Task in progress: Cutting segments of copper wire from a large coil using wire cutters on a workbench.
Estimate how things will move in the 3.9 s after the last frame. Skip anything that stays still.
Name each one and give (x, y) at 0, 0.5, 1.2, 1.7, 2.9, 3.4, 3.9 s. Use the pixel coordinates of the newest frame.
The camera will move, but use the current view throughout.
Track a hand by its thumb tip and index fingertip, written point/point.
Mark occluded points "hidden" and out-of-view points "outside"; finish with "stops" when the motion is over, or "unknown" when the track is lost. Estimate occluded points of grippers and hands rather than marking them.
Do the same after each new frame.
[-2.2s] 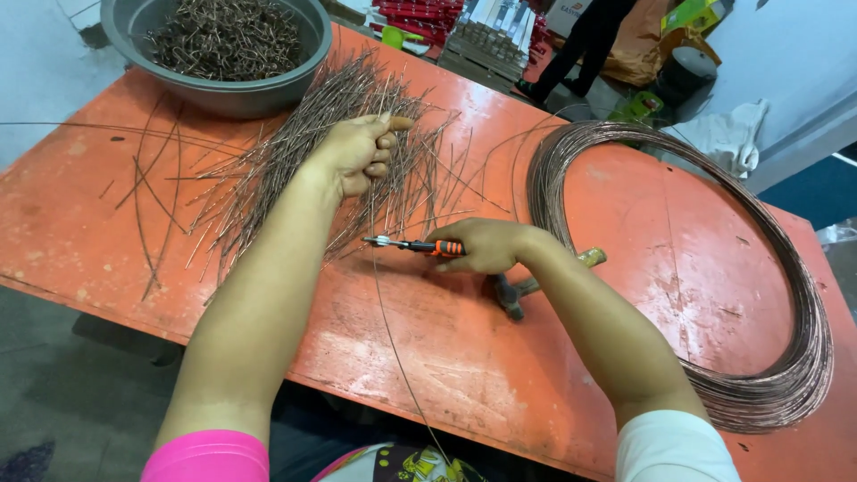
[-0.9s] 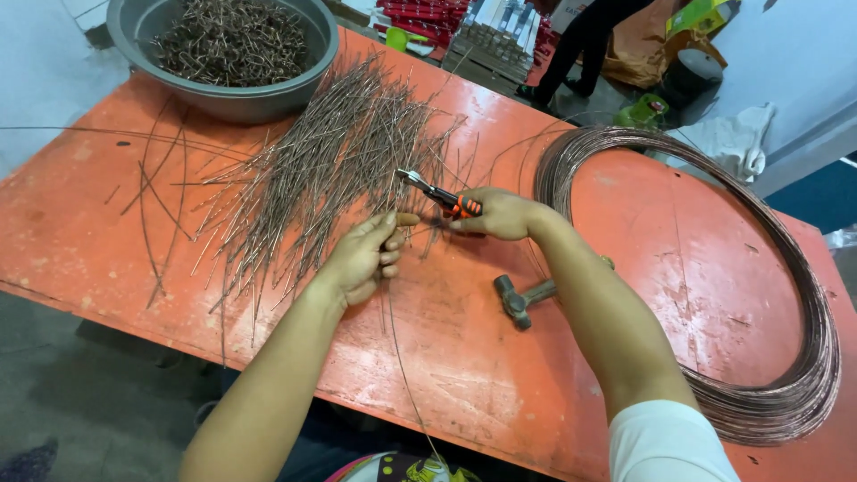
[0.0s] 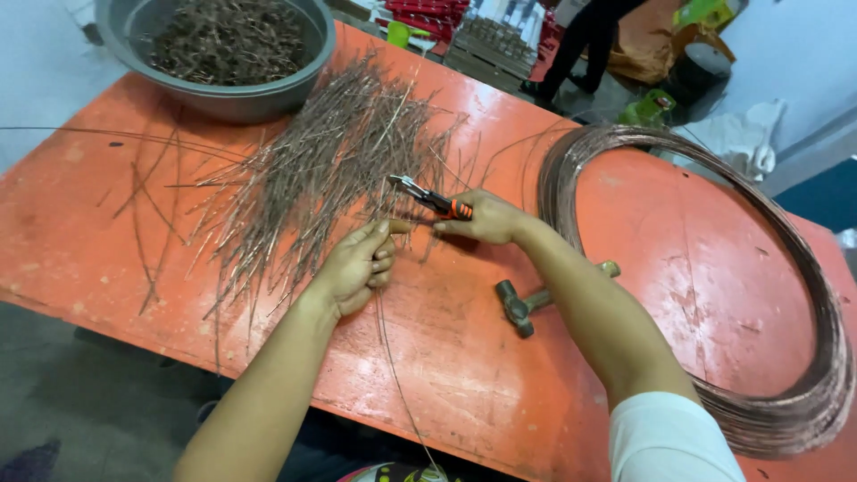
orange and black wire cutters: (437, 201) (440, 219) (425, 254) (427, 252) (435, 201) stops
long copper wire strand: (391, 359) (393, 335) (398, 344) (400, 350) (395, 365) (392, 364) (384, 363)
short straight copper wire piece: (380, 252) (352, 166) (366, 154) (352, 138) (379, 255) (375, 258) (369, 254)
left hand: (386, 225)/(408, 224) (356, 140)/(380, 142) (372, 117)/(395, 123) (360, 118)/(386, 125) (380, 227)/(403, 231) (376, 230)/(398, 235) (372, 224)/(392, 232)
right hand: (439, 231)/(447, 227) (456, 246)/(447, 230) (443, 270)/(426, 251) (438, 272)/(422, 252) (443, 227)/(437, 216) (439, 231)/(439, 222) (443, 233)/(454, 227)

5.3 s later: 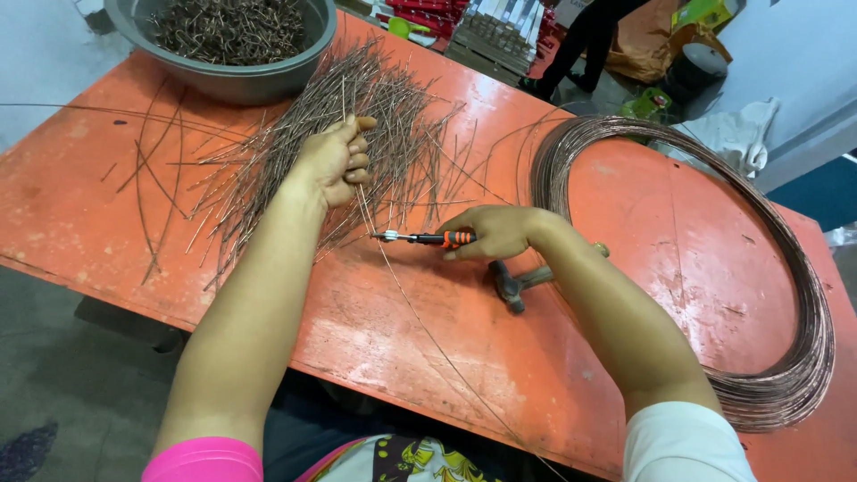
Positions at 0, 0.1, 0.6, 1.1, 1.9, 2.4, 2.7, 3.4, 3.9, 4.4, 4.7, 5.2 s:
orange and black wire cutters: (431, 238) (428, 239) (429, 240) (458, 209) (454, 207) (450, 206) (449, 207) (451, 204) (471, 226) (478, 246) (480, 276) (486, 255)
long copper wire strand: (418, 319) (418, 319) (418, 323) (503, 386) (472, 364) (468, 361) (470, 366) (468, 364) (469, 330) (473, 343) stops
short straight copper wire piece: (352, 154) (353, 154) (358, 150) (392, 260) (421, 268) (422, 269) (422, 274) (415, 264) (365, 168) (390, 175) stops
left hand: (348, 115)/(369, 120) (350, 114)/(373, 120) (356, 112)/(379, 119) (392, 223)/(410, 221) (417, 236)/(434, 239) (416, 235)/(432, 241) (417, 238)/(431, 245) (412, 232)/(426, 240) (366, 133)/(378, 141) (395, 145)/(412, 151) stops
right hand: (447, 257)/(430, 239) (445, 258)/(429, 239) (450, 259)/(429, 239) (472, 235)/(461, 211) (465, 229)/(456, 215) (463, 229)/(457, 221) (461, 231)/(458, 225) (460, 232)/(472, 230) (470, 258)/(504, 211) (497, 260)/(523, 253) (513, 292)/(511, 272) (511, 276)/(505, 239)

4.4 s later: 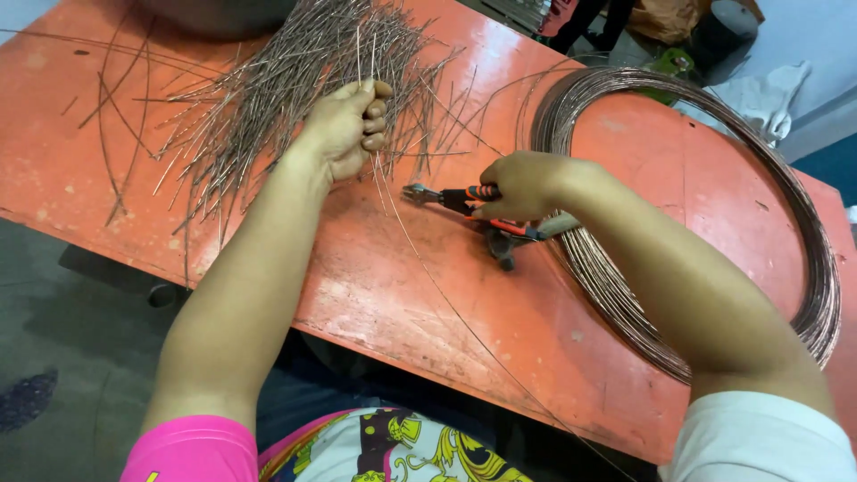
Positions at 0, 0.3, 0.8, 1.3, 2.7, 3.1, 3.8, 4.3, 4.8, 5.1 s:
orange and black wire cutters: (458, 199) (458, 233) (466, 210) (463, 204) (470, 200) (497, 162) (505, 174) (506, 176) (498, 183) (502, 203)
long copper wire strand: (449, 303) (447, 306) (446, 303) (454, 300) (474, 316) (516, 306) (522, 348) (525, 349) (552, 309) (561, 297)
short straight copper wire piece: (364, 120) (366, 127) (366, 127) (374, 118) (380, 119) (435, 223) (461, 245) (462, 246) (473, 195) (480, 193)
left hand: (370, 85)/(388, 93) (366, 91)/(387, 95) (368, 89)/(389, 94) (374, 79)/(394, 81) (386, 83)/(410, 84) (438, 186)/(456, 186) (462, 205)/(478, 212) (459, 212)/(476, 219) (476, 177)/(493, 181) (472, 168)/(487, 170)
right hand: (478, 215)/(506, 208) (492, 249)/(493, 229) (491, 232)/(489, 195) (500, 223)/(472, 201) (506, 221)/(488, 206) (527, 189)/(510, 171) (526, 208)/(521, 199) (526, 206)/(538, 206) (506, 212)/(513, 171) (566, 264)/(558, 263)

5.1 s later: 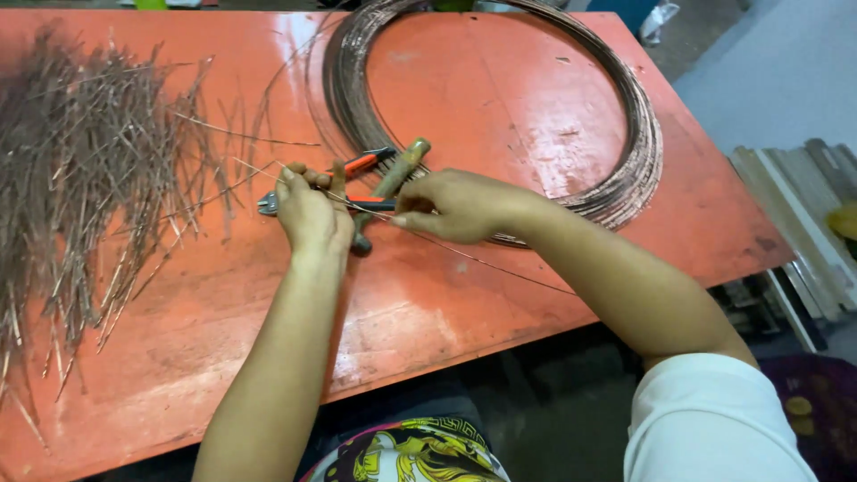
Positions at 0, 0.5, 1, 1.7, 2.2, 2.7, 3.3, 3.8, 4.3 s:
long copper wire strand: (435, 241) (436, 206) (495, 203) (303, 269) (278, 235) (280, 240) (266, 302) (252, 338) (235, 327)
short straight copper wire piece: (308, 191) (370, 200) (418, 214) (129, 188) (122, 213) (133, 216) (130, 224) (135, 216) (139, 219)
left hand: (283, 173)/(299, 167) (337, 165)/(352, 163) (396, 165)/(415, 170) (85, 126)/(83, 136) (91, 192)/(105, 186) (112, 195)/(116, 190) (92, 182)/(113, 175) (110, 180)/(131, 157) (105, 184)/(132, 160)
right hand: (400, 219)/(400, 220) (470, 208)/(459, 218) (539, 215)/(523, 218) (411, 293)/(419, 306) (396, 232)/(401, 241) (394, 242)/(413, 249) (337, 320)/(361, 321) (300, 368)/(322, 359) (267, 348)/(279, 345)

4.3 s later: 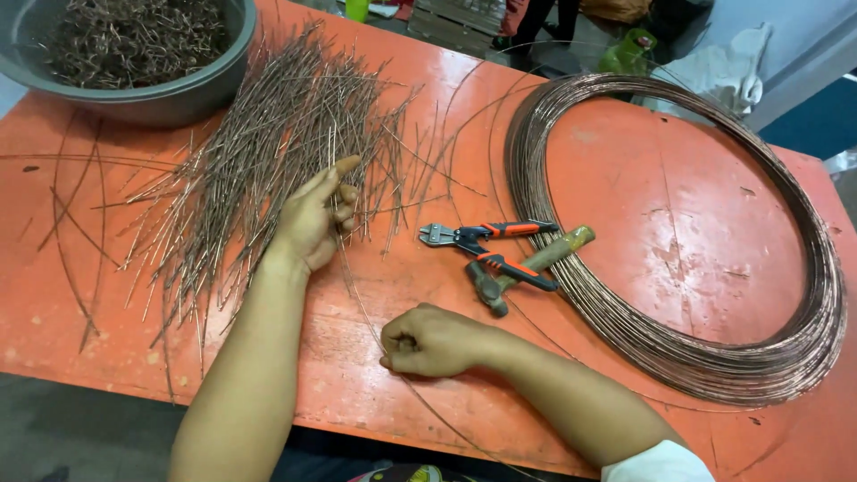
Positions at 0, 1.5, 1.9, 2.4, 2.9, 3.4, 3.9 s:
orange and black wire cutters: (477, 241) (450, 219) (406, 265) (390, 275) (383, 274) (383, 270) (381, 267)
long copper wire strand: (372, 332) (388, 359) (382, 361) (376, 362) (370, 364) (368, 362) (351, 368)
short straight copper wire piece: (336, 208) (321, 196) (304, 192) (291, 189) (285, 185) (300, 175) (318, 162)
left hand: (329, 172)/(352, 158) (315, 164)/(340, 149) (298, 159)/(322, 141) (281, 151)/(304, 134) (279, 147)/(303, 128) (298, 135)/(323, 118) (320, 121)/(349, 107)
right hand: (389, 363)/(399, 364) (461, 251)/(459, 234) (440, 287)/(415, 261) (421, 295)/(403, 263) (405, 296)/(392, 262) (408, 288)/(389, 259) (398, 294)/(384, 265)

